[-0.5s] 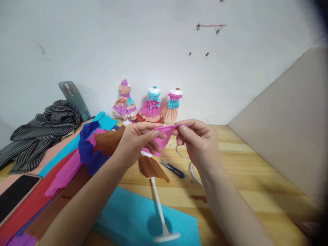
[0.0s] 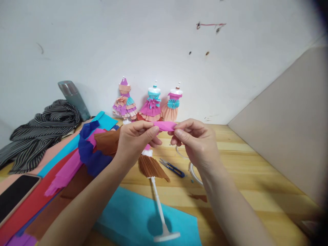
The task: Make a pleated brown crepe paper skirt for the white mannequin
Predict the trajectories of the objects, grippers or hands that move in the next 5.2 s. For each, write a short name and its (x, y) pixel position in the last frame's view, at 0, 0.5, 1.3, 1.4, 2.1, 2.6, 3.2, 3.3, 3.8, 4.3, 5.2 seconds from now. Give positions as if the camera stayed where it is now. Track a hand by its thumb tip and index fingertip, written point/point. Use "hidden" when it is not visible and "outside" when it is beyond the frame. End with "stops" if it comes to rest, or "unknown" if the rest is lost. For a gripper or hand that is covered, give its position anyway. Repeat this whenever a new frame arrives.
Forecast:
pink crepe paper piece: (161, 128) (160, 126) (160, 128) (160, 128) (160, 134) (160, 134) (161, 134) (161, 134) (161, 131) (160, 134) (159, 134)
left hand: (161, 127)/(158, 129) (161, 128)/(155, 128) (159, 126)/(156, 128) (159, 126)/(155, 128) (160, 129)/(156, 125) (159, 128)/(156, 124) (164, 134)/(157, 123) (164, 134)/(157, 122) (153, 123)/(158, 123) (161, 131)/(157, 122) (156, 126)/(156, 126)
right hand: (174, 130)/(175, 130) (169, 130)/(173, 130) (169, 130)/(173, 131) (169, 130)/(173, 131) (171, 129)/(173, 126) (172, 129)/(174, 124) (174, 128)/(176, 123) (173, 128)/(175, 123) (180, 126)/(177, 125) (172, 129)/(175, 123) (173, 127)/(174, 126)

